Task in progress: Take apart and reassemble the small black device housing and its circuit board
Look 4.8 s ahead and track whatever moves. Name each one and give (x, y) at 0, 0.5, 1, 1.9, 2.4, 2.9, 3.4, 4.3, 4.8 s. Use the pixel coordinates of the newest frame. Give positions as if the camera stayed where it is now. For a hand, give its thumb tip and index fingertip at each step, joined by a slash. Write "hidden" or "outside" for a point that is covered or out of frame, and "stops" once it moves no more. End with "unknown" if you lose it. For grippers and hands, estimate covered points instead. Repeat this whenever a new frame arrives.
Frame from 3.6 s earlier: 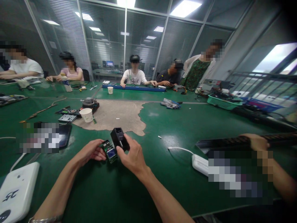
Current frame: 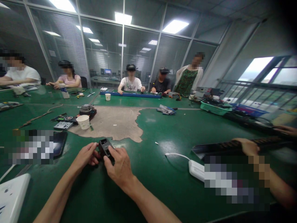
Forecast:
small black device housing: (106, 149) (102, 151) (104, 154) (122, 147) (122, 148) (106, 150) (101, 155) (115, 142) (120, 149)
left hand: (98, 144)/(100, 146) (96, 143)/(98, 146) (95, 144)/(99, 147) (100, 151)/(101, 149) (101, 153)/(102, 148) (100, 151)/(101, 150) (97, 151)/(98, 150) (100, 151)/(101, 150) (100, 150)/(102, 150)
right hand: (107, 158)/(109, 147) (104, 160)/(106, 149) (104, 166)/(108, 150) (124, 154)/(128, 146) (124, 153)/(127, 145) (106, 156)/(110, 152) (101, 164)/(106, 152) (115, 149)/(119, 137) (121, 155)/(124, 143)

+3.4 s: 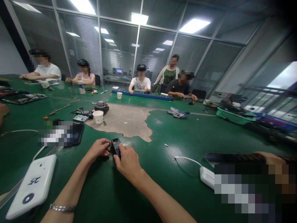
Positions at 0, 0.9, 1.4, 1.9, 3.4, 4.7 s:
small black device housing: (116, 147) (130, 138) (133, 145) (133, 144) (119, 147) (133, 145)
left hand: (112, 143)/(112, 143) (114, 144)/(115, 144) (115, 143)/(116, 143) (115, 143)/(115, 143) (114, 143)/(113, 144) (115, 145)/(113, 149)
right hand: (117, 156)/(120, 146) (130, 143)/(133, 134) (134, 151)/(137, 140) (134, 151)/(137, 141) (118, 156)/(122, 143) (135, 152)/(137, 141)

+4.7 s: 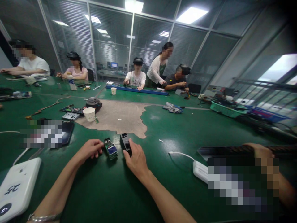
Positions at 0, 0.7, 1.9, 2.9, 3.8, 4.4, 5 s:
small black device housing: (125, 143) (108, 144) (111, 140) (128, 142) (111, 145) (111, 145) (127, 138)
left hand: (106, 144)/(104, 148) (104, 144)/(103, 146) (104, 144)/(103, 147) (106, 144)/(105, 143) (105, 143)/(105, 142) (106, 143)/(104, 145) (106, 143)/(106, 138)
right hand: (127, 151)/(130, 139) (108, 152)/(113, 139) (112, 149)/(117, 135) (129, 150)/(132, 138) (110, 153)/(114, 141) (110, 156)/(114, 142) (128, 145)/(130, 135)

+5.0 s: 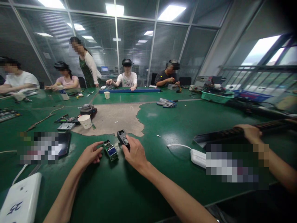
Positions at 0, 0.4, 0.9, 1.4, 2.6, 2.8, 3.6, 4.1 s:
small black device housing: (123, 139) (126, 142) (126, 141) (105, 146) (118, 137) (125, 142) (127, 143) (108, 145)
left hand: (104, 147)/(104, 142) (105, 148)/(104, 142) (105, 147)/(104, 144) (103, 146)/(101, 150) (104, 147)/(104, 144) stops
right hand: (125, 145)/(126, 135) (127, 150)/(130, 138) (126, 146)/(128, 136) (106, 154)/(109, 140) (119, 144)/(121, 134) (128, 146)/(129, 136) (129, 148)/(130, 138) (108, 152)/(111, 140)

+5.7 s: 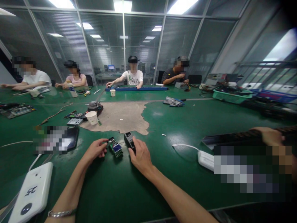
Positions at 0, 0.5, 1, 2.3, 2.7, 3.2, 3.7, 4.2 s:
small black device housing: (130, 141) (131, 140) (131, 142) (113, 146) (123, 134) (131, 142) stops
right hand: (132, 148)/(133, 137) (133, 146)/(135, 137) (132, 146)/(135, 136) (113, 154)/(115, 141) (124, 141)/(126, 131) (131, 148)/(134, 137) (132, 147)/(134, 134) (133, 146)/(135, 135)

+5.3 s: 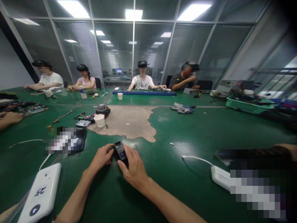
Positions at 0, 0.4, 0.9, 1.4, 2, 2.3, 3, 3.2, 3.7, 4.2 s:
small black device housing: (121, 152) (121, 151) (135, 139) (136, 148) (133, 144) (121, 147) (120, 152) (122, 150) (135, 145) (133, 148)
right hand: (122, 162)/(125, 146) (123, 161)/(124, 146) (135, 147)/(139, 135) (136, 158)/(139, 144) (134, 151)/(137, 139) (122, 156)/(125, 142) (120, 163)/(123, 147) (122, 158)/(124, 143) (136, 151)/(139, 140) (134, 154)/(136, 142)

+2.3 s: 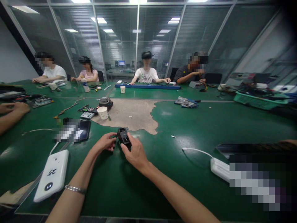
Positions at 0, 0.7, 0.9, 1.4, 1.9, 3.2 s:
small black device housing: (123, 137) (122, 142) (124, 139) (137, 136) (134, 138) (123, 142)
right hand: (124, 145)/(127, 133) (122, 151)/(125, 137) (124, 147)/(126, 134) (137, 141)/(140, 131) (136, 144)/(137, 133) (123, 151)/(126, 137)

